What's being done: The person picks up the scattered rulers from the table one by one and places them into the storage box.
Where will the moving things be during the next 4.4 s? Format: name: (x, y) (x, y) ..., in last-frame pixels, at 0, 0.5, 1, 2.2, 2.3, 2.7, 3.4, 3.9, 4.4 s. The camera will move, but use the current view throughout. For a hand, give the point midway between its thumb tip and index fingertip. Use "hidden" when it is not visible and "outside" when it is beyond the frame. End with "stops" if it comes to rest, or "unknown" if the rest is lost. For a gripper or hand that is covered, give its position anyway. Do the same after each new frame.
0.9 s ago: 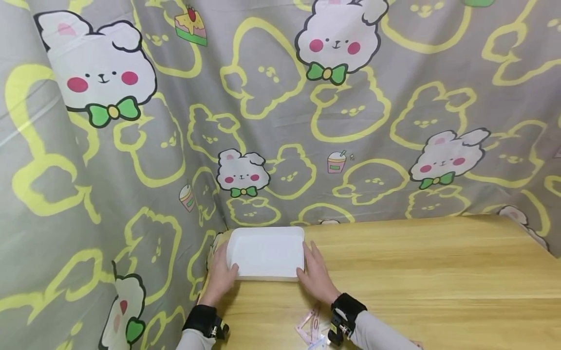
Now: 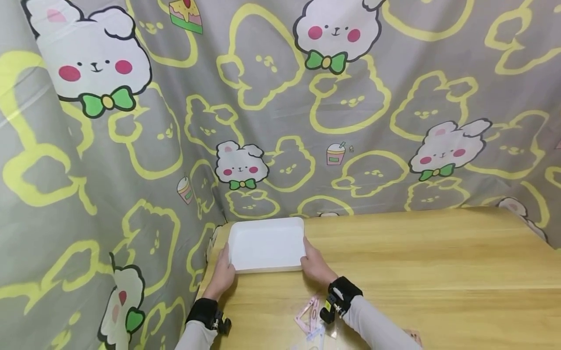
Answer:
white storage tray: (267, 245) (280, 243) (293, 241) (326, 240) (328, 239) (336, 238) stops
pink triangle ruler: (309, 316) (309, 316) (309, 316) (309, 316) (309, 316) (309, 316) (309, 316) (312, 301) (312, 301)
left hand: (232, 254) (247, 251) (258, 250) (290, 248) (292, 248) (299, 245) (304, 263) (317, 306) (316, 311)
right hand: (311, 247) (326, 244) (338, 243) (373, 243) unknown

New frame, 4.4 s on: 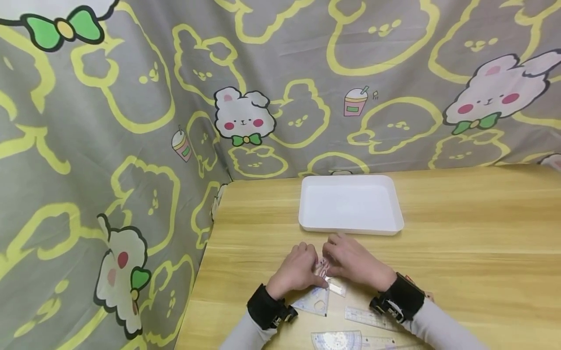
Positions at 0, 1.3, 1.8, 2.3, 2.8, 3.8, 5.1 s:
pink triangle ruler: (323, 268) (320, 227) (324, 216) (324, 215) (321, 221) stops
left hand: (328, 279) (323, 230) (322, 213) (323, 207) (323, 214) (320, 218) (326, 299)
right hand: (333, 268) (332, 230) (342, 215) (342, 217) (343, 223) (344, 226) (330, 297)

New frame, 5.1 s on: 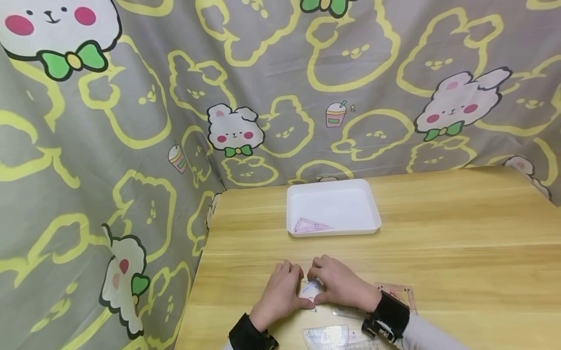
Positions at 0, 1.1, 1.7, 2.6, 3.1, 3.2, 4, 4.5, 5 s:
clear blue-marked triangle ruler with round hole: (309, 294) (314, 285) (315, 271) (322, 227) (333, 220) (334, 220) (339, 223) stops
left hand: (315, 295) (320, 291) (316, 267) (323, 219) (335, 210) (336, 209) (342, 213) (340, 211) (340, 208)
right hand: (318, 293) (323, 289) (325, 272) (337, 231) (349, 218) (349, 218) (352, 219) (352, 217) (344, 217)

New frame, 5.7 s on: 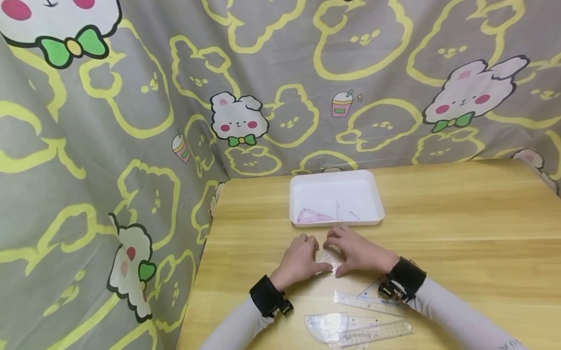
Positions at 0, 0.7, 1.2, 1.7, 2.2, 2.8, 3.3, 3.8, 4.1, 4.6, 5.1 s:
small clear triangle ruler: (327, 260) (328, 259) (326, 262) (326, 256) (327, 238) (323, 202) (324, 201) (333, 200) stops
left hand: (331, 260) (328, 262) (326, 259) (322, 246) (324, 224) (325, 191) (329, 191) (339, 192) stops
right hand: (336, 261) (337, 266) (337, 265) (339, 256) (344, 240) (338, 209) (338, 208) (342, 202) (343, 202) (343, 204) (347, 202)

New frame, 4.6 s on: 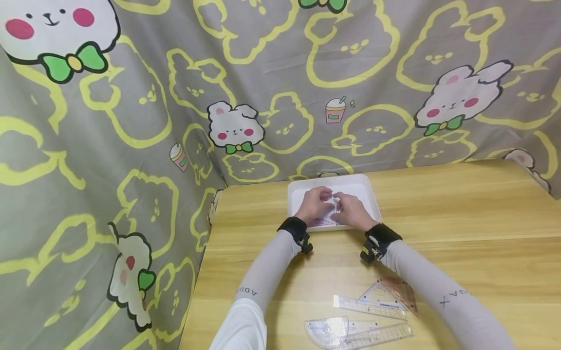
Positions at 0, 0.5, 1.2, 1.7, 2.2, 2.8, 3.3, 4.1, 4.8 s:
clear blue-marked triangle ruler: (379, 296) (379, 296) (379, 296) (383, 299) (383, 302) (378, 288) (369, 269) (352, 254) (340, 227)
left hand: (340, 199) (338, 198) (362, 270) (387, 300) (386, 305) (378, 290) (367, 274) (357, 251) (341, 228)
right hand: (340, 207) (344, 206) (371, 281) (390, 302) (388, 307) (386, 298) (378, 273) (367, 253) (354, 229)

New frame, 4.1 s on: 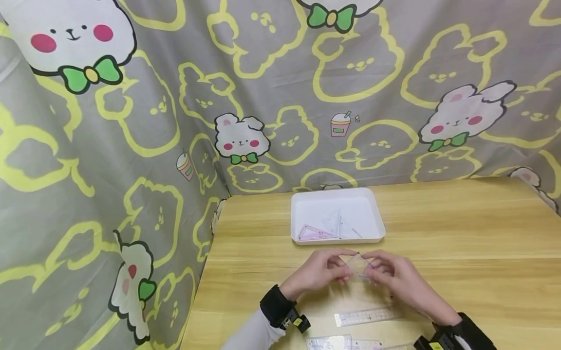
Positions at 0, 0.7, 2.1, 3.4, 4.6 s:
clear blue-marked triangle ruler: (356, 267) (344, 239) (323, 224) stops
left hand: (361, 264) (345, 240) (322, 224) (323, 223) (361, 318)
right hand: (370, 266) (358, 242) (335, 219) (330, 217) (375, 315)

